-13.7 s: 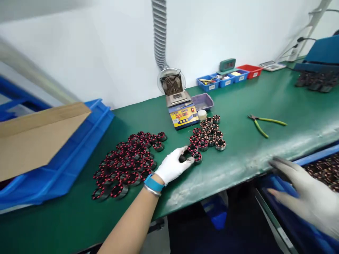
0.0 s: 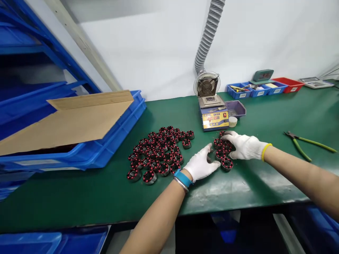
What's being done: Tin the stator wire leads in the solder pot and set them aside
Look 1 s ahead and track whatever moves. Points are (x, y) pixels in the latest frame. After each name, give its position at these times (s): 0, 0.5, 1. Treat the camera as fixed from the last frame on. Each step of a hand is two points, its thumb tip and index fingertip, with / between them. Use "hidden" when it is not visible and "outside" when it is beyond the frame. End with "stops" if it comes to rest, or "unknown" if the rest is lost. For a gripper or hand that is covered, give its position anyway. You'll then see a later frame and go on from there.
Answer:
right hand: (230, 155)/(221, 138) (219, 152)/(222, 134) (226, 148)/(229, 133)

